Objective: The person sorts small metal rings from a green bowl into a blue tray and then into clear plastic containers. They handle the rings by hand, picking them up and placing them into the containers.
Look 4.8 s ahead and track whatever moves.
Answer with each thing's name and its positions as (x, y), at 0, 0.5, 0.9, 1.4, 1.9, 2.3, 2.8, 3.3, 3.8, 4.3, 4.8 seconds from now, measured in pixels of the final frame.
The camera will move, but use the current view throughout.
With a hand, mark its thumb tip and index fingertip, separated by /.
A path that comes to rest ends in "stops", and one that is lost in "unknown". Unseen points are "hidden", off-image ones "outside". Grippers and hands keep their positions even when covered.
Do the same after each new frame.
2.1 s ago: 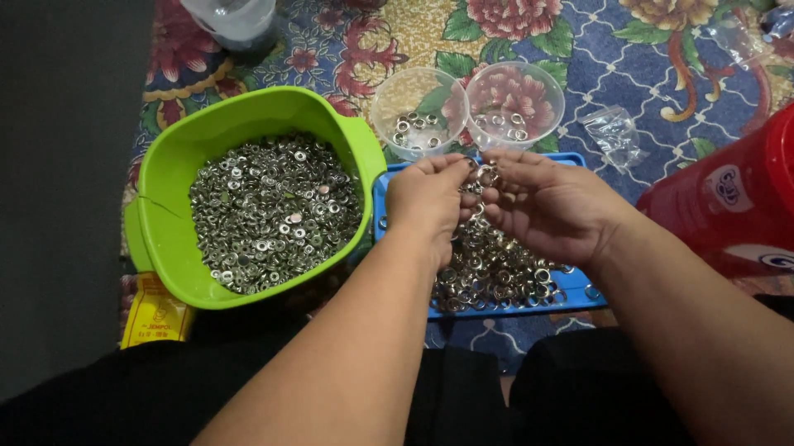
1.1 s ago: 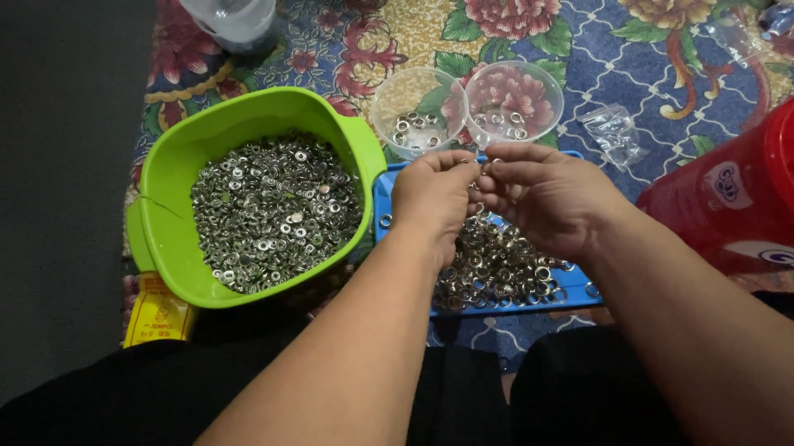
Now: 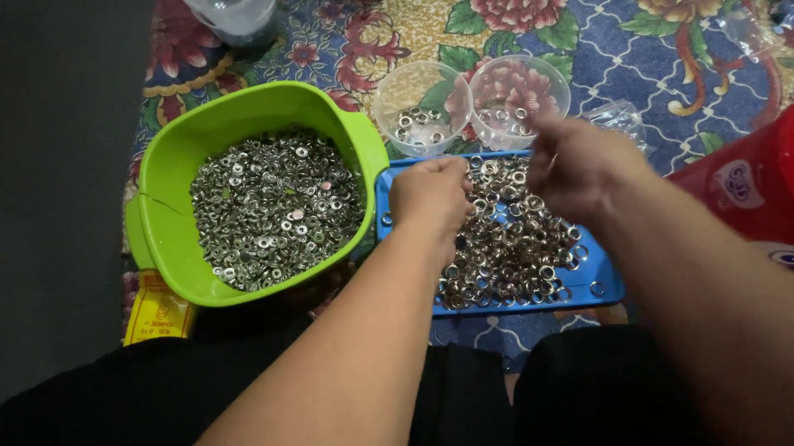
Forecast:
left hand: (458, 169)/(465, 165) (481, 163)/(488, 167) (500, 169)/(497, 164) (478, 147)/(483, 159) (481, 154)/(478, 159) (418, 120)/(424, 124) (417, 150)/(410, 135) (403, 122)/(395, 111) (445, 255)/(449, 233) (491, 216)/(490, 219) (493, 171)/(488, 175)
right hand: (532, 122)/(535, 136) (542, 154)/(524, 128) (522, 156)/(488, 133) (483, 154)/(492, 149) (486, 158)/(491, 149) (506, 171)/(510, 160) (479, 141)/(476, 139) (482, 182)/(484, 158) (501, 246)/(493, 230) (494, 208)/(492, 206) (530, 176)/(541, 145)

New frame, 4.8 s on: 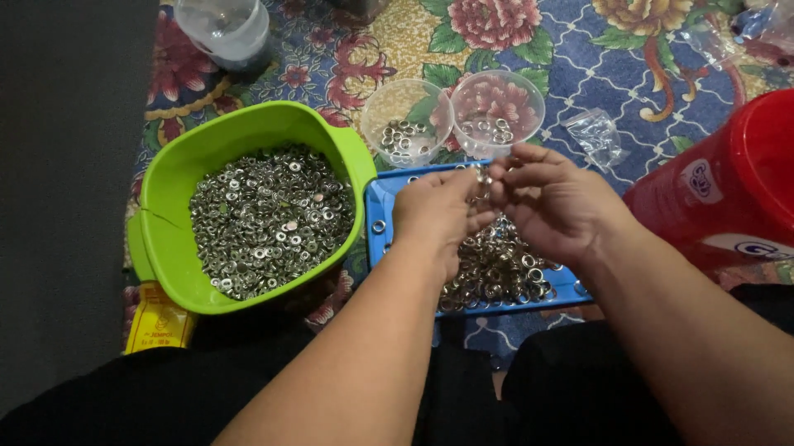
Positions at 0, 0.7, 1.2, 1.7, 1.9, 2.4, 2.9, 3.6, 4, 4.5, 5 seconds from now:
left hand: (474, 175)/(471, 180) (470, 186)/(473, 186) (436, 207)/(409, 176) (426, 166)/(394, 171) (431, 189)/(426, 182) (403, 265)/(412, 266) (422, 187)/(422, 197) (414, 257)/(418, 258) (410, 241)/(418, 250) (415, 147)/(426, 146) (436, 213)/(448, 219)
right hand: (509, 178)/(517, 149) (477, 178)/(489, 176) (453, 131)/(448, 111) (442, 181)/(430, 168) (448, 172)/(445, 171) (477, 259)/(471, 238) (479, 256)/(479, 249) (464, 181)/(465, 180) (478, 205)/(478, 190) (500, 238)/(492, 244) (492, 219)/(483, 212)

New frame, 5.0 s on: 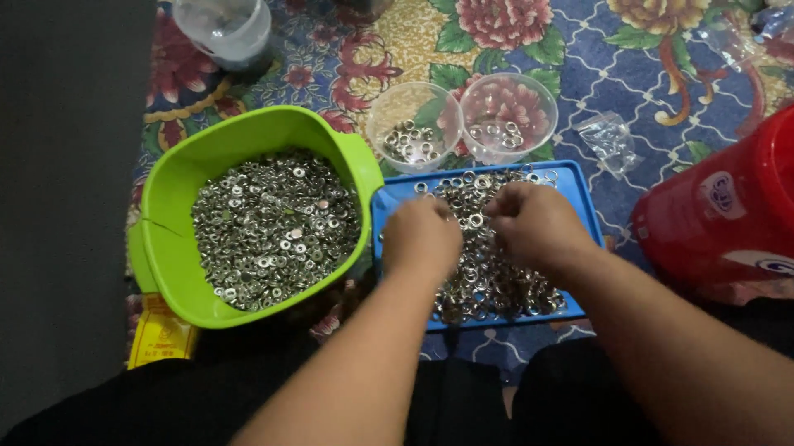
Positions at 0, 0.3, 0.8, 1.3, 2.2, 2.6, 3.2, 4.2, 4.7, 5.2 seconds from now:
blue plastic tray: (489, 247) (489, 247) (489, 247) (489, 247) (489, 247) (488, 252) (498, 306) (485, 296) stops
clear plastic cup: (414, 125) (414, 125) (414, 125) (414, 125) (414, 125) (414, 125) (414, 125) (416, 150) (401, 169) (422, 161)
clear plastic cup: (507, 118) (507, 118) (507, 118) (507, 118) (507, 118) (507, 118) (507, 118) (513, 138) (540, 155) (548, 122)
left hand: (440, 223)/(452, 229) (426, 271)/(429, 272) (427, 270)/(429, 272) (424, 272)/(428, 269) (417, 260)/(417, 251) (420, 277)/(377, 246) (419, 324)/(411, 316) (446, 221)/(441, 218) (433, 270)/(425, 249) (445, 278)/(442, 261)
right hand: (497, 228)/(488, 220) (477, 151)/(479, 121) (496, 256)/(485, 245) (495, 259)/(491, 253) (548, 223)/(529, 206) (588, 248)/(594, 212) (600, 271)/(603, 265) (500, 218)/(502, 197) (562, 221)/(551, 198) (539, 215)/(540, 182)

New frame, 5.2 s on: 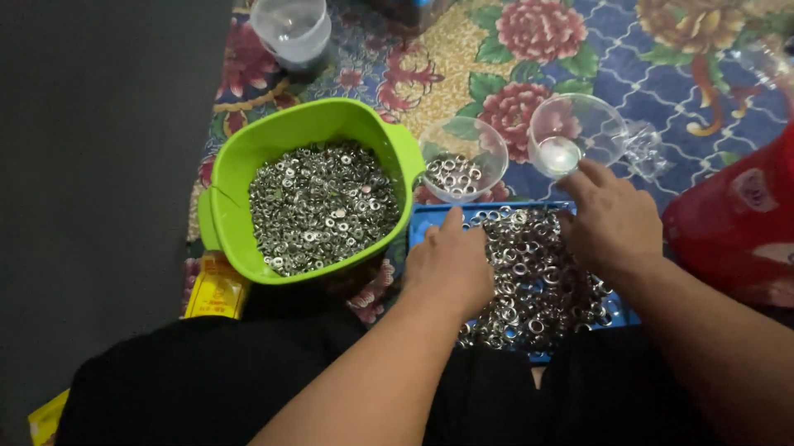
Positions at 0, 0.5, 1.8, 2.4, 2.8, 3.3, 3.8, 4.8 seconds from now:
clear plastic cup: (574, 136) (546, 157) (550, 148) stops
left hand: (474, 268)/(470, 254) (485, 269)/(478, 250) (493, 281)/(491, 274) (500, 285)/(492, 277) (487, 280)/(485, 271) (456, 277)/(456, 279) (439, 279)/(441, 283) (426, 175)/(436, 167)
right hand: (563, 220)/(565, 190) (537, 230)/(534, 201) (607, 252)/(604, 239) (603, 202)/(609, 195) (591, 219)/(591, 206) (586, 234)/(593, 234) (591, 239)/(598, 229) (542, 228)/(533, 217)

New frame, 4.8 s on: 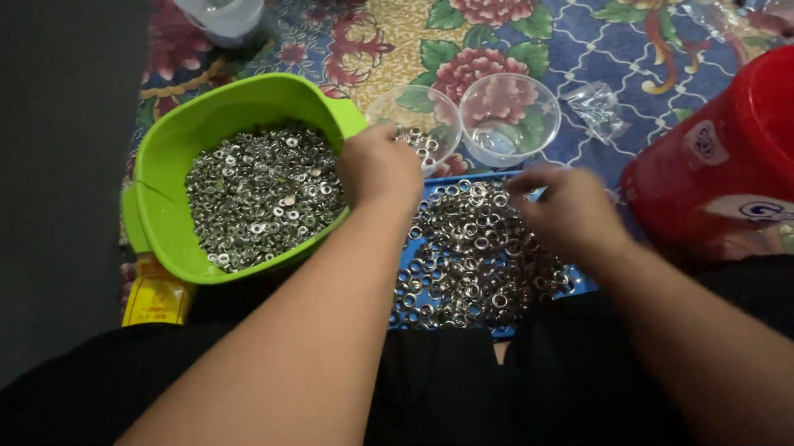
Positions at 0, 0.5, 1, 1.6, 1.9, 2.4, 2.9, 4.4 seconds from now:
left hand: (399, 152)/(410, 143) (426, 255)/(432, 257) (423, 255)/(431, 256) (428, 212)/(439, 213) (436, 208)/(440, 205) (424, 171)/(426, 163) (430, 258)/(432, 258) (468, 234)/(463, 235)
right hand: (520, 203)/(511, 193) (516, 220)/(505, 211) (530, 163)/(538, 158) (504, 237)/(498, 220) (516, 241)/(503, 233) (569, 215)/(576, 217) (564, 197)/(571, 199) (533, 169)/(535, 175)

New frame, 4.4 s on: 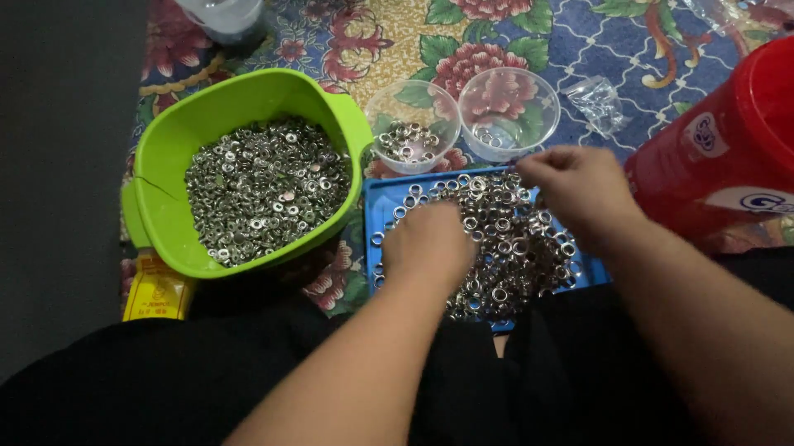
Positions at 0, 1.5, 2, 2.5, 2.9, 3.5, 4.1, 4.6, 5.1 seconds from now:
left hand: (456, 233)/(452, 234) (411, 153)/(423, 146) (485, 223)/(477, 214) (476, 212)/(478, 211) (470, 201)/(476, 207) (436, 152)/(426, 143) (468, 207)/(472, 203) (425, 178)/(433, 176) (426, 259)/(430, 264)
right hand: (518, 166)/(521, 172) (530, 227)/(528, 218) (487, 199)/(494, 199) (486, 199)/(494, 202) (491, 190)/(495, 191) (490, 196)/(494, 189) (486, 198)/(491, 190) (495, 245)/(491, 227) (511, 221)/(509, 220)

